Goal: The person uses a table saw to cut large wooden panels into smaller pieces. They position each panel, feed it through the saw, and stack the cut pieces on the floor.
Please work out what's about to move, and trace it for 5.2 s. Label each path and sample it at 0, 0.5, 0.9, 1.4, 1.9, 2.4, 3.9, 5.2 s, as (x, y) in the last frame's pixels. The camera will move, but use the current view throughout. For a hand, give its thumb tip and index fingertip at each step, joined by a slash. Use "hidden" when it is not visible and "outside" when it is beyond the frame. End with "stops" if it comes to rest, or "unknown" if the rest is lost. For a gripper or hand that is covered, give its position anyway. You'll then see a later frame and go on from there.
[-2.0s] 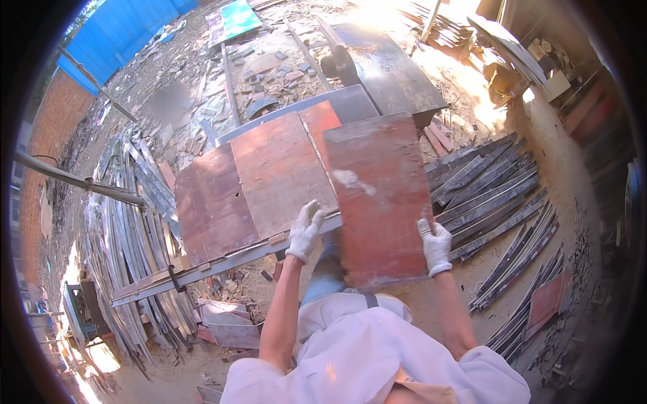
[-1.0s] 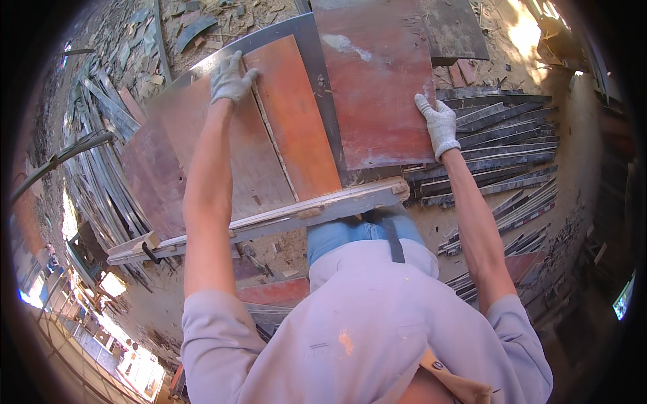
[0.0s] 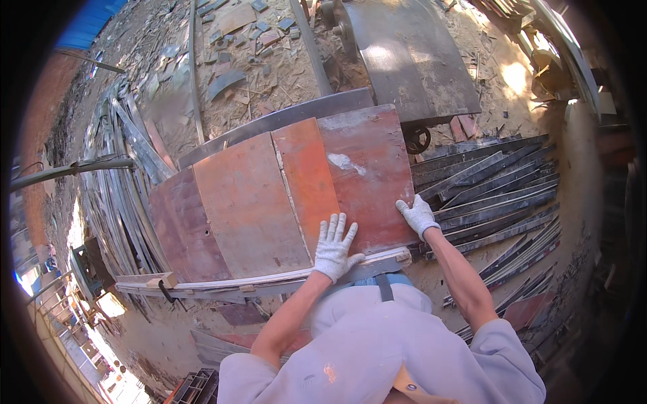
red board with white paint patch: (368, 178) (362, 169) (365, 159) (364, 156) (369, 153) (373, 157) (366, 162) (366, 170)
narrow orange board: (306, 184) (313, 190) (314, 190) (314, 195) (315, 197) (316, 201) (309, 182) (321, 193)
wide tan-orange board: (251, 207) (247, 201) (246, 200) (244, 196) (244, 196) (243, 198) (243, 190) (236, 197)
thin wooden strip: hidden hidden hidden hidden hidden hidden (456, 160) (382, 77)
left hand: (362, 254)/(354, 225) (355, 269)/(354, 239) (356, 262)/(355, 234) (353, 259)/(354, 231) (351, 253)/(354, 228) (352, 251)/(355, 228) (371, 265)/(355, 230) (333, 94)/(326, 81)
right hand: (396, 204)/(413, 199) (394, 196)/(411, 190) (418, 231)/(420, 208) (416, 221)/(417, 200) (419, 215)/(418, 195) (419, 211)/(418, 192) (467, 244)/(460, 235) (430, 83)/(431, 64)

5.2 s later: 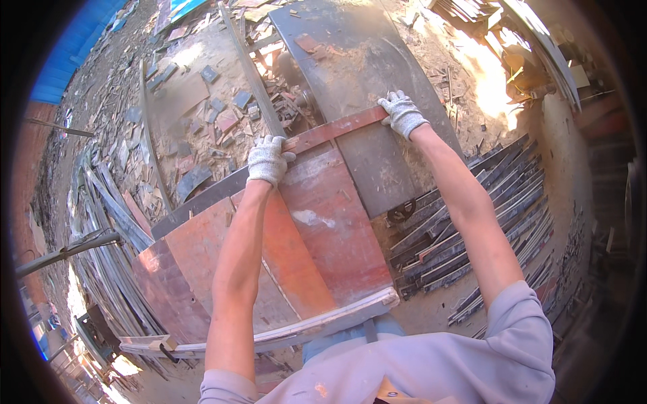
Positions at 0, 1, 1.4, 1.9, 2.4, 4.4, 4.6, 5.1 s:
red board with white paint patch: (334, 224) (334, 224) (334, 224) (336, 226) (339, 224) (335, 230) (334, 229) (351, 249)
wide tan-orange board: (217, 263) (217, 263) (219, 266) (225, 272) stops
sliding metal saw table with fence: (258, 261) (258, 261) (252, 253) (244, 261) (254, 257) stops
thin wooden strip: (336, 128) (426, 153) (540, 273) hidden hidden hidden hidden hidden
left hand: (292, 155)/(284, 142) (257, 149)/(239, 135) (316, 290)/(294, 270) (317, 292)/(289, 279) (284, 273)/(262, 259) (239, 224)/(217, 211) (286, 273)/(261, 264) (330, 291)/(337, 287)
right hand: (384, 123)/(382, 103) (436, 191)/(417, 194) (539, 285)/(533, 282) (385, 263)/(399, 244) (375, 257)/(384, 244) (375, 269)/(391, 256) (376, 271)/(389, 264) (428, 255)/(400, 269)

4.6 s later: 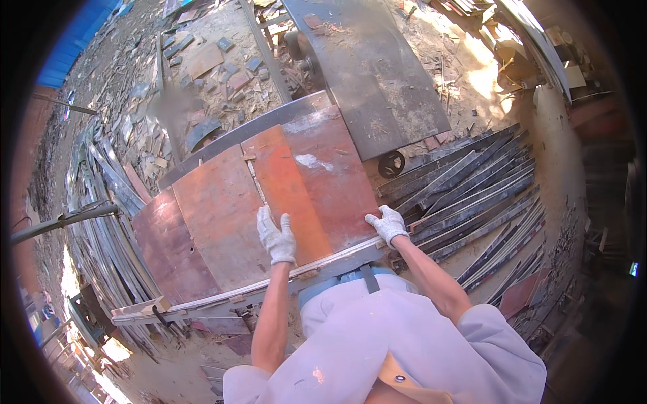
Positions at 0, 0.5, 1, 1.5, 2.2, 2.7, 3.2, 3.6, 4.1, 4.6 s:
red board with white paint patch: (330, 177) (350, 189) (349, 180) (393, 159) (403, 121) (351, 182) (324, 138) (370, 187) (372, 179) (379, 169)
left hand: (285, 216)/(263, 207) (327, 222)/(333, 220) (336, 216)/(346, 214) (368, 194)/(374, 181) (382, 172)/(379, 163) (331, 184)/(341, 183) (341, 181)/(333, 169) (358, 196)/(375, 189) (371, 166)/(384, 149) (379, 176)/(375, 174)
right hand: (368, 219)/(379, 214) (413, 192)/(389, 205) (399, 240)/(402, 211) (414, 205)/(423, 187) (512, 221)/(494, 188) (435, 239)/(428, 214) (465, 203)/(454, 194) (455, 230)/(470, 201) (396, 223)/(398, 206) (424, 226)/(437, 187)

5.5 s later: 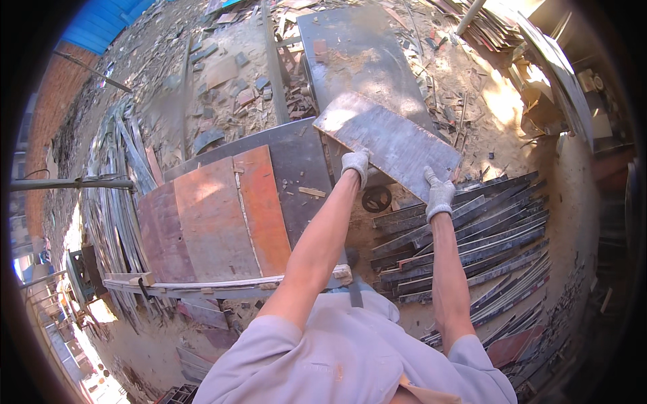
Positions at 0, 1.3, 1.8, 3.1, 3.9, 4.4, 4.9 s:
red board with white paint patch: (388, 144) (383, 131) (372, 136) (296, 199) (270, 206) (238, 208) (237, 210)
narrow orange board: (263, 209) (263, 209) (263, 209) (263, 209) (241, 173) (208, 174) (241, 274)
left hand: (369, 149)/(369, 150) (359, 138)/(355, 148) (339, 127)/(339, 142) (212, 246)/(191, 240) (216, 251)/(195, 241) (207, 242)/(194, 239) (207, 225)/(209, 234)
right hand: (426, 168)/(435, 164) (414, 161)/(422, 160) (389, 167)/(399, 166) (311, 216)/(342, 207) (273, 224)/(285, 216) (245, 229)/(258, 214) (241, 219)/(261, 213)

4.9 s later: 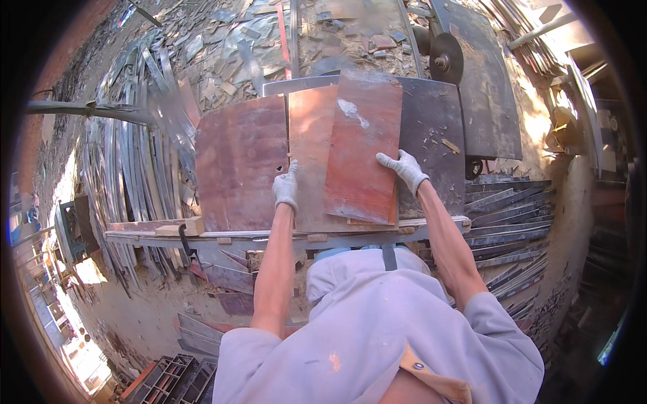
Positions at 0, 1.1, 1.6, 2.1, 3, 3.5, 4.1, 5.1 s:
red board with white paint patch: (364, 146) (277, 151) (276, 154) (291, 142) (473, 345) (477, 378) (500, 374) hidden
wide tan-orange board: (311, 160) (231, 169) (220, 162) (226, 138) (506, 341) (505, 375) (519, 376) hidden
dark maroon board: (241, 165) (241, 165) (193, 149) (181, 139) (522, 319) (515, 358) (522, 359) hidden
left hand: (298, 164)/(288, 176) (210, 176)/(203, 175) (190, 178)/(196, 193) (199, 186)/(209, 192) (495, 285)/(483, 288) (503, 345)/(501, 336) (520, 338)/(520, 331) (454, 368)/(446, 365)
right hand: (378, 156)/(388, 155) (290, 172)/(311, 158) (278, 175)/(304, 164) (304, 183)/(313, 155) (457, 365)/(463, 359) (473, 383)/(472, 381) (498, 377)/(496, 375) (482, 354)/(483, 357)

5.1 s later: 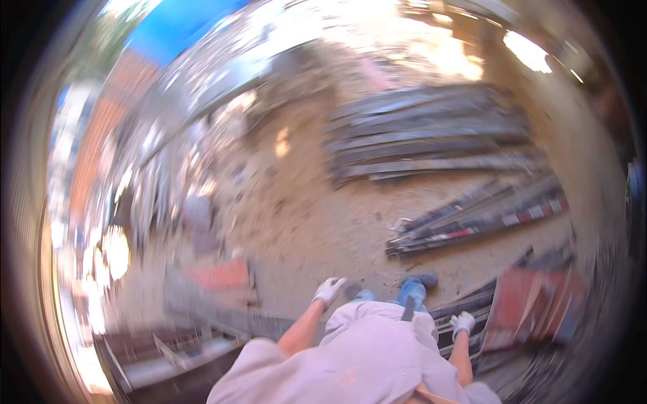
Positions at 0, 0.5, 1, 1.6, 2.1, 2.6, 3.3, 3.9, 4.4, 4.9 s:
large weathered purple panel: outside outside outside outside outside outside outside (440, 8) outside (428, 7)
left hand: (340, 282)/(334, 283) (293, 320)/(301, 325) (274, 289)/(282, 294) (254, 196)/(257, 205) (312, 104)/(313, 110) (321, 61)/(320, 68) (334, 4)/(336, 6) outside outside outside
right hand: (456, 311)/(458, 316) (428, 260)/(424, 257) (381, 237)/(383, 235) (355, 193)/(359, 194) (372, 190)/(371, 193) (398, 47)/(399, 47) (388, 35)/(390, 39) outside outside outside

